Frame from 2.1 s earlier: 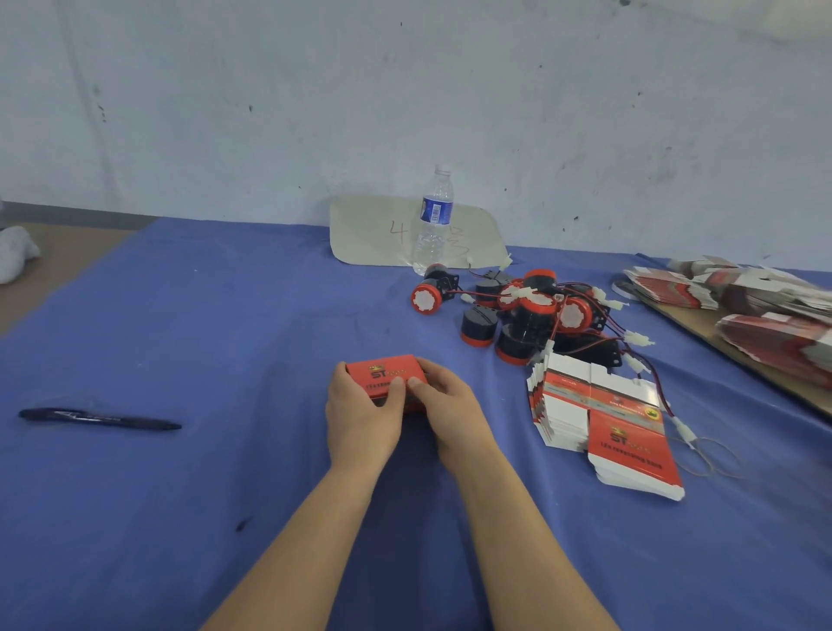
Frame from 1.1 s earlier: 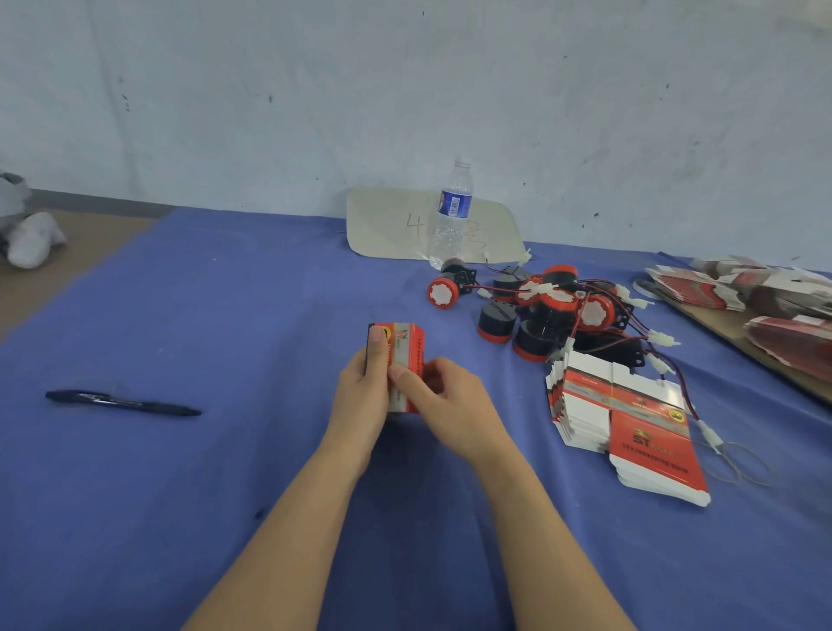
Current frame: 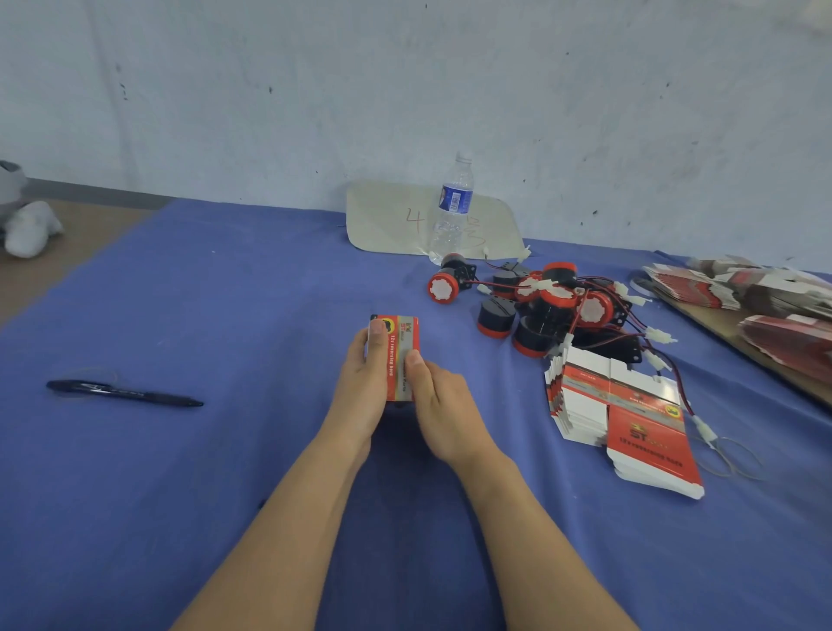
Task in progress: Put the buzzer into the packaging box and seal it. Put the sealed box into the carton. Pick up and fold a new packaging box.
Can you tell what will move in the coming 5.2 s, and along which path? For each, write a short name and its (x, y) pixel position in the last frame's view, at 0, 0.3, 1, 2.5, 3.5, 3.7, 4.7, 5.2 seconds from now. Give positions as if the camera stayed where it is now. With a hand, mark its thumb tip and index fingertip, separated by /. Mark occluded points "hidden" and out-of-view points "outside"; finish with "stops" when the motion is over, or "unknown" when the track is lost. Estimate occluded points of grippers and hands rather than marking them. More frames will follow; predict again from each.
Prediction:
red printed packaging box (filled): (395, 358) (391, 346) (505, 342) hidden hidden hidden hidden hidden
red and white folding packaging box: (628, 409) (628, 409) (628, 409) (626, 412) (408, 318) (417, 321) (428, 342) (422, 353)
left hand: (375, 318)/(399, 328) (371, 318)/(373, 313) (501, 318)/(480, 310) (591, 388)/(598, 389) (388, 300)/(398, 278) (375, 287)/(381, 263) (412, 330)/(410, 297) (400, 342)/(407, 318)
right hand: (410, 351)/(390, 389) (397, 340)/(406, 309) (498, 384)/(519, 317) (671, 430)/(674, 435) (435, 304)/(437, 285) (447, 302)/(471, 267) (439, 339)/(432, 310) (444, 347)/(423, 324)

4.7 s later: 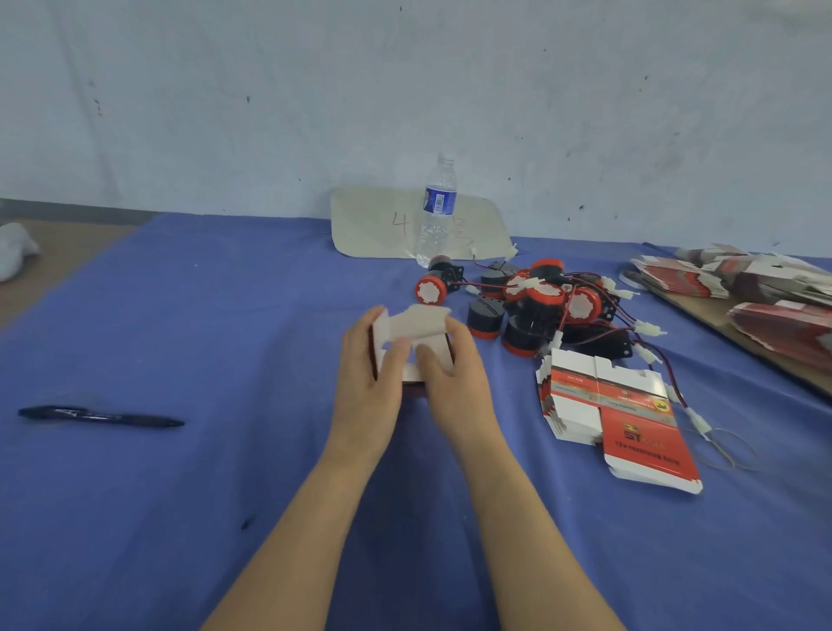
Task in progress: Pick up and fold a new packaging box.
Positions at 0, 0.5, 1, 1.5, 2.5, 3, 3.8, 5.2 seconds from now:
red and white folding packaging box: (412, 349) (407, 360) (395, 364) (402, 366) (409, 352) (407, 385) (399, 383) (383, 362)
left hand: (395, 337)/(392, 304) (384, 350)/(390, 325) (346, 326)/(385, 315) (359, 332)/(389, 314) (409, 373)/(398, 326) (336, 361)/(354, 362) (371, 375)/(368, 343) (368, 321)/(382, 326)
right hand: (424, 345)/(415, 316) (429, 353)/(406, 331) (386, 363)/(393, 328) (389, 360)/(400, 338) (434, 343)/(454, 322) (463, 367)/(472, 344) (437, 365)/(430, 367) (445, 333)/(422, 346)

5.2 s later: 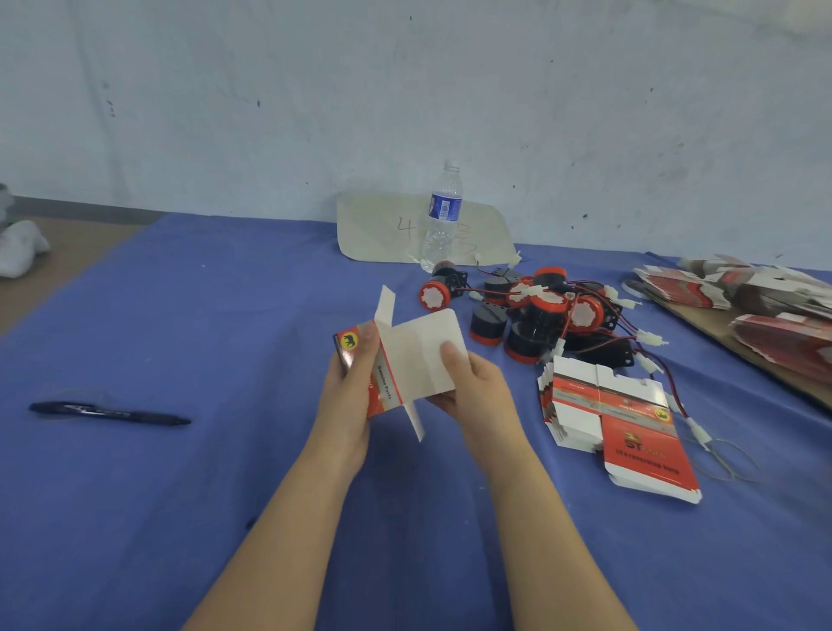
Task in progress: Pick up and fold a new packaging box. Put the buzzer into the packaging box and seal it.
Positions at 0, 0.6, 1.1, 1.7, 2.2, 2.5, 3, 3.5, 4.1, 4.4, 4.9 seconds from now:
red and white folding packaging box: (387, 366) (399, 373) (403, 374) (380, 347) (453, 322) (386, 308) (341, 342) (351, 354) (401, 386) (389, 376) (395, 380)
red and black wired buzzer: (546, 314) (546, 314) (546, 314) (546, 314) (537, 306) (525, 323) (476, 365) (449, 364) (442, 315) (387, 363) (390, 377)
tangled bunch of red and black buzzers: (538, 317) (538, 317) (538, 317) (538, 317) (545, 311) (546, 318) (520, 322) stops
left hand: (374, 324)/(387, 330) (396, 330)/(393, 321) (389, 327)/(422, 338) (334, 321)/(375, 310) (436, 300)/(445, 322) (363, 301)/(380, 314) (352, 350)/(330, 346) (367, 362)/(338, 350) (405, 413)/(387, 375) (404, 401)/(389, 393) (402, 397)/(387, 387)
right hand: (449, 338)/(426, 350) (436, 356)/(421, 361) (459, 335)/(442, 375) (527, 338)/(528, 325) (544, 311)/(544, 307) (449, 329)/(443, 338) (468, 404)/(490, 436) (420, 378)/(462, 351) (441, 330)/(409, 309) (389, 378)/(374, 333) (394, 367)/(390, 366)

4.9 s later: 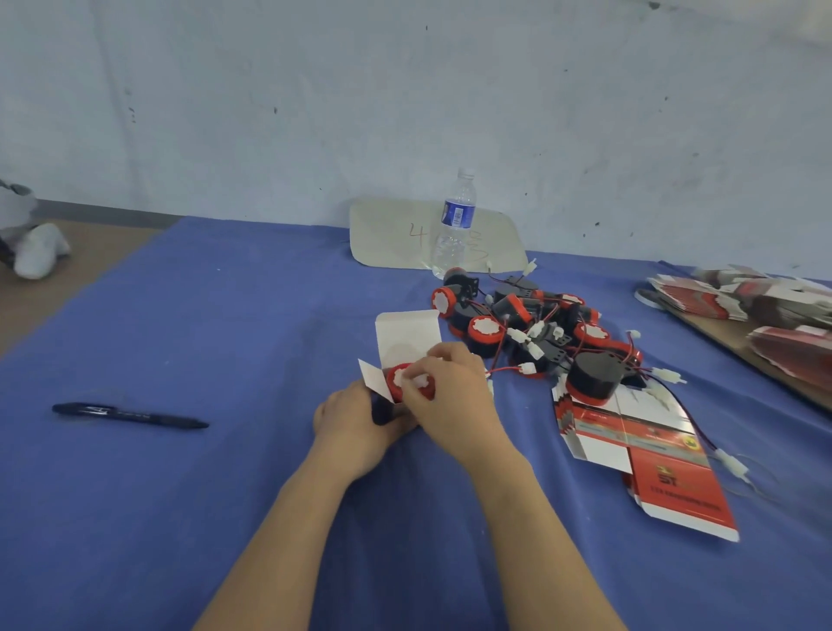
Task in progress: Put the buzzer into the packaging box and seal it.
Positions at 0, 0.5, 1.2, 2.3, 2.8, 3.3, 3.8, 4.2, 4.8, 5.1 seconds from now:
left hand: (417, 405)/(401, 394) (406, 379)/(391, 390) (411, 383)/(392, 376) (403, 384)/(391, 378) (395, 376)/(388, 386) (403, 378)/(392, 383) (404, 379)/(395, 387) stops
right hand: (410, 375)/(405, 374) (443, 367)/(424, 357) (450, 365)/(440, 351) (426, 388)/(432, 387) (449, 354)/(454, 377) (445, 351)/(456, 358) (455, 356)/(450, 359) (448, 364)/(455, 373) (428, 367)/(439, 371) (434, 363)/(436, 364)

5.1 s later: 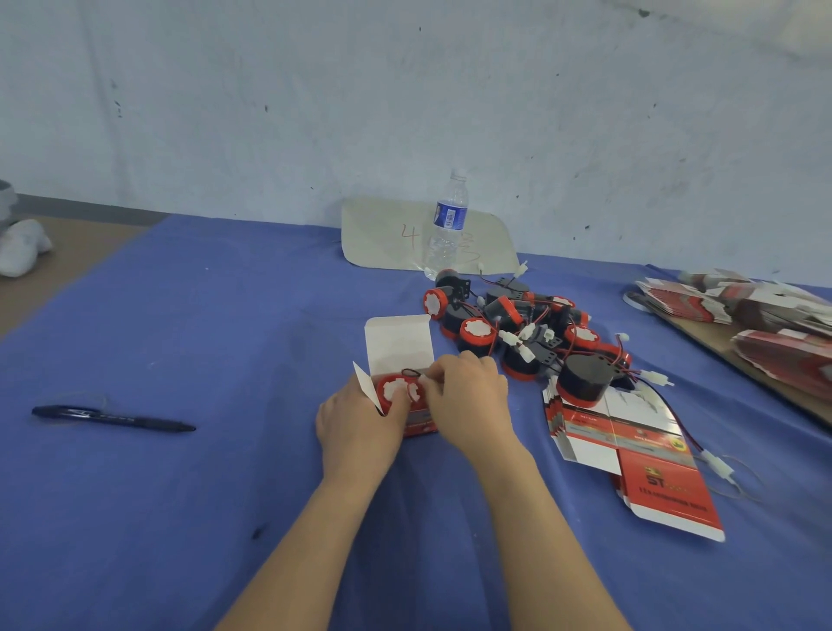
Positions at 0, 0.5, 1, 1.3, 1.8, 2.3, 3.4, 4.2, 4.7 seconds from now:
right hand: (426, 365)/(428, 366) (417, 372)/(421, 351) (479, 319)/(472, 306) (497, 341)/(500, 330) (432, 364)/(437, 357) (454, 397)/(462, 428) (440, 384)/(433, 420) (455, 358)/(445, 348) (481, 369)/(466, 349)

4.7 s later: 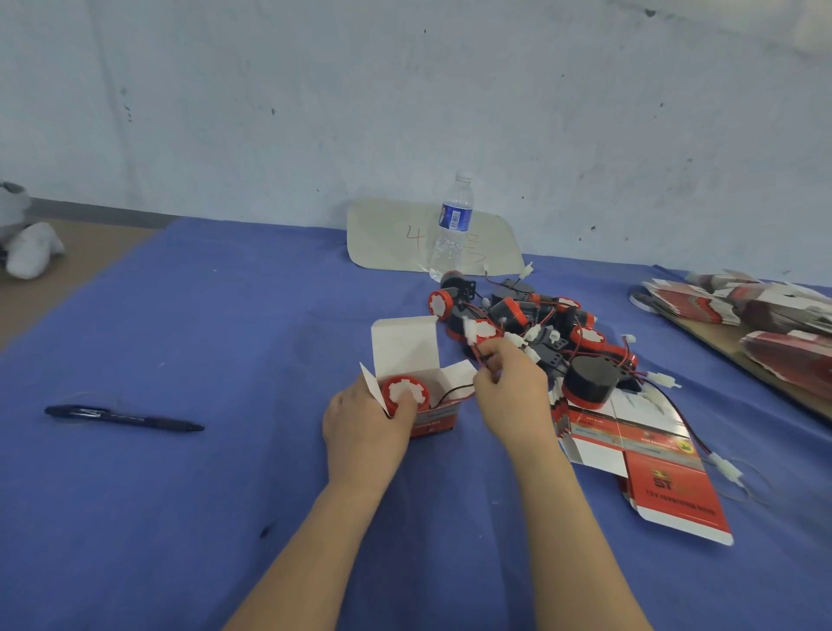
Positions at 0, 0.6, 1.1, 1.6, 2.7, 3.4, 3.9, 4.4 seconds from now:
left hand: (401, 383)/(390, 389) (403, 379)/(399, 386) (405, 380)/(405, 385) (408, 383)/(402, 389) (406, 384)/(397, 393) (407, 388)/(388, 386) (420, 380)/(406, 367) (392, 387)/(401, 358)
right hand: (486, 371)/(472, 350) (415, 365)/(425, 374) (423, 379)/(403, 372) (418, 368)/(430, 386) (448, 379)/(432, 377) (437, 379)/(434, 377) (442, 374)/(446, 332) (435, 388)/(448, 344)

